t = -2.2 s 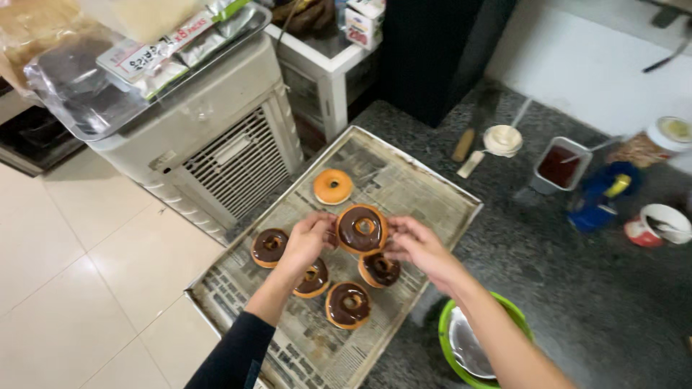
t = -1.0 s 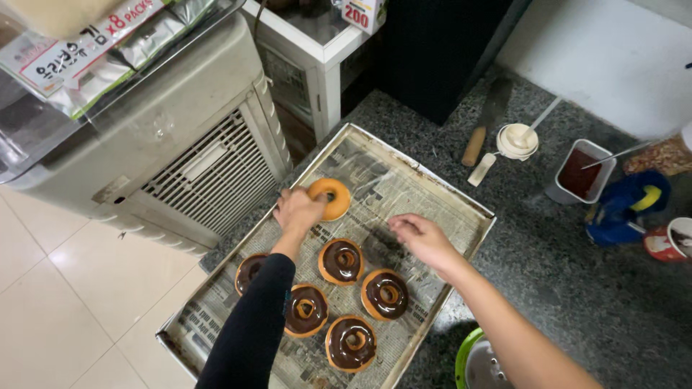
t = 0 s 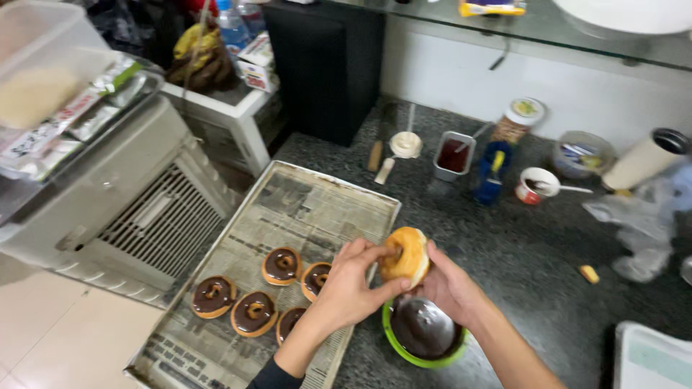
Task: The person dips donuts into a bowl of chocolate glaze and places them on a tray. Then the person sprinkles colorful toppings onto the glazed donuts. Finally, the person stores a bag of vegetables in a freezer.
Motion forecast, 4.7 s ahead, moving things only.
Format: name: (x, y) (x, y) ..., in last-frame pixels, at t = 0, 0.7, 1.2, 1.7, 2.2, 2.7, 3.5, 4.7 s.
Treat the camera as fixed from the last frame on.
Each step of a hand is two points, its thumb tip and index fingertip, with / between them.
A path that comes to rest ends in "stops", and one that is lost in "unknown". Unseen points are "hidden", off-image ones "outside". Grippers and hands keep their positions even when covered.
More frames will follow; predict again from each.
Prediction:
golden ring donut: (404, 257) (471, 311) (455, 321) (454, 327) (452, 327) (460, 321) (439, 308) (244, 241)
left hand: (406, 287)/(392, 252) (486, 345)/(460, 314) (455, 354)/(444, 326) (453, 357)/(445, 334) (451, 357)/(444, 334) (462, 348)/(448, 327) (421, 301)/(429, 300) (225, 221)/(224, 243)
right hand: (432, 243)/(399, 249) (503, 294)/(465, 292) (527, 293)/(507, 296) (526, 300)/(509, 303) (525, 300)/(509, 303) (522, 300)/(505, 302) (522, 296)/(504, 292) (267, 228)/(265, 228)

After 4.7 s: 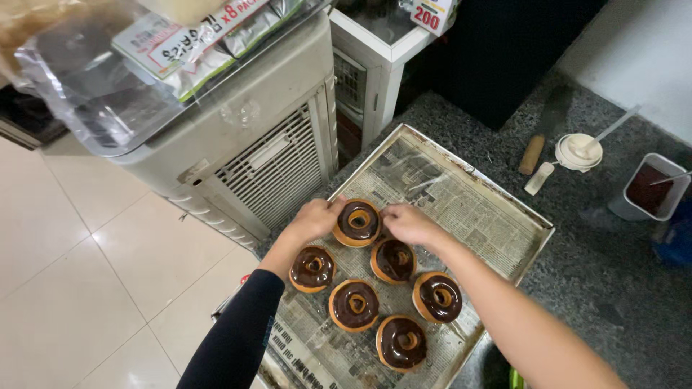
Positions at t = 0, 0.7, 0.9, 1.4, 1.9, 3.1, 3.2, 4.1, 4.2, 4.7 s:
golden ring donut: (357, 223) (363, 239) stops
green bowl of chocolate glaze: (508, 373) (508, 373) (508, 373) outside outside outside outside outside stops
left hand: (344, 194)/(331, 213) (393, 213)/(381, 200) (489, 287)/(477, 269) (514, 374)/(508, 387) outside outside outside outside outside outside
right hand: (385, 217)/(379, 213) (444, 217)/(432, 211) (569, 272)/(545, 265) outside outside outside outside outside outside outside

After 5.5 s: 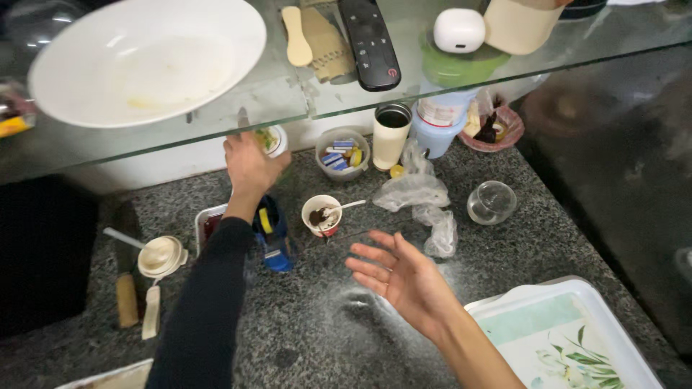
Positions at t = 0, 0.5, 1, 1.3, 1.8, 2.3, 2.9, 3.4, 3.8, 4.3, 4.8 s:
clear jar of colorful sprinkles: (268, 153) outside outside outside outside outside outside outside outside outside outside
white round jar lid: (267, 140) outside outside outside outside outside stops
left hand: (287, 156)/(239, 112) outside/(386, 353) outside outside outside outside outside outside outside outside outside
right hand: (399, 233)/(370, 234) outside/(379, 334) outside outside outside outside outside outside outside outside outside

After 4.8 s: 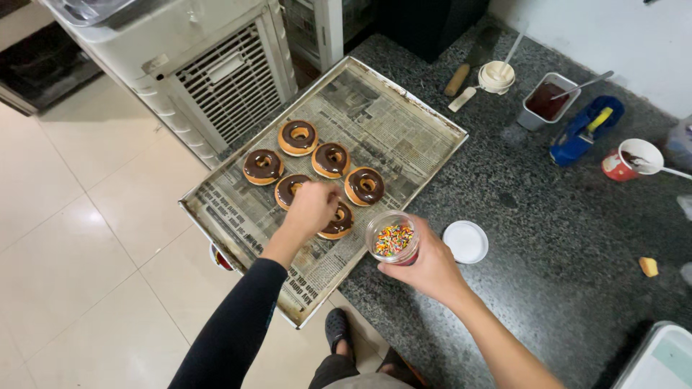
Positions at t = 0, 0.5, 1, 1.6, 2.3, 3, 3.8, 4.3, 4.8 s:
clear jar of colorful sprinkles: (394, 239) (390, 233) (380, 247) (379, 260) (386, 244) (391, 238) (370, 236) (328, 231) (340, 208)
left hand: (336, 200)/(339, 193) (323, 201)/(325, 198) (338, 232)/(341, 224) (366, 271)/(364, 265) (342, 221)/(342, 218) (318, 220)/(322, 214) (314, 212)/(322, 203) (320, 239)/(317, 236) (289, 187)/(291, 182)
right hand: (382, 267)/(404, 217) (377, 260)/(402, 210) (373, 276)/(391, 219) (369, 292)/(380, 230) (377, 273)/(400, 218) (378, 265)/(401, 214) (361, 264)/(382, 208) (319, 266)/(330, 202) (327, 236)/(355, 180)

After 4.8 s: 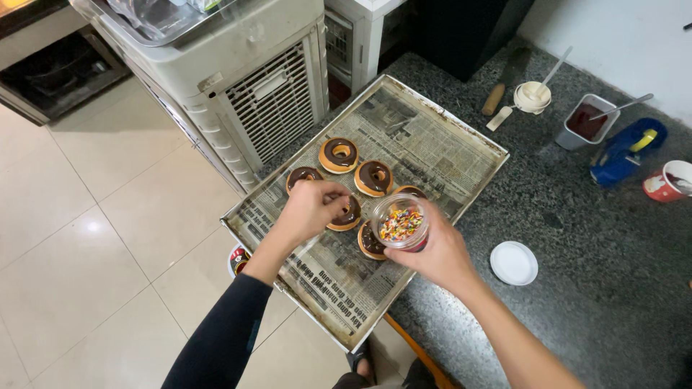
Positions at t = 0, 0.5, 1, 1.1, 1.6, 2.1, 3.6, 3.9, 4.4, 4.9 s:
clear jar of colorful sprinkles: (401, 224) (410, 219) (406, 219) (407, 219) (414, 220) (409, 223) (416, 196) (411, 197) (398, 194) (360, 204)
left hand: (347, 201)/(347, 195) (339, 187)/(343, 185) (332, 190)/(340, 186) (332, 186)/(339, 181) (394, 225)/(392, 219) (396, 227)/(399, 221) (339, 210)/(345, 207) (327, 207)/(337, 201) (326, 183)/(332, 177) (348, 211)/(345, 209)
right hand: (388, 252)/(416, 195) (393, 246)/(424, 198) (390, 247)/(420, 195) (393, 248)/(423, 196) (402, 252)/(410, 189) (402, 259)/(407, 194) (400, 224)/(426, 173) (398, 226)/(422, 174) (390, 226)/(410, 168) (355, 238)/(358, 173)

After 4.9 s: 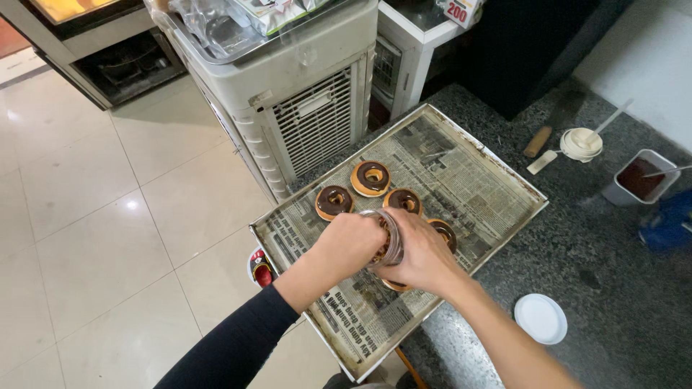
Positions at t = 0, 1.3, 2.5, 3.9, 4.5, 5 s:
clear jar of colorful sprinkles: (385, 239) (398, 202) (377, 228) (399, 209) (425, 220) (480, 275)
left hand: (372, 243)/(369, 241) (325, 181)/(327, 181) (370, 238)/(372, 233) (320, 195)/(324, 192) (373, 190)/(377, 183) (462, 281)/(459, 277)
right hand: (376, 272)/(386, 208) (380, 228)/(408, 184) (362, 258)/(380, 199) (385, 235)/(415, 185) (414, 249)/(437, 196) (461, 303)/(485, 245)

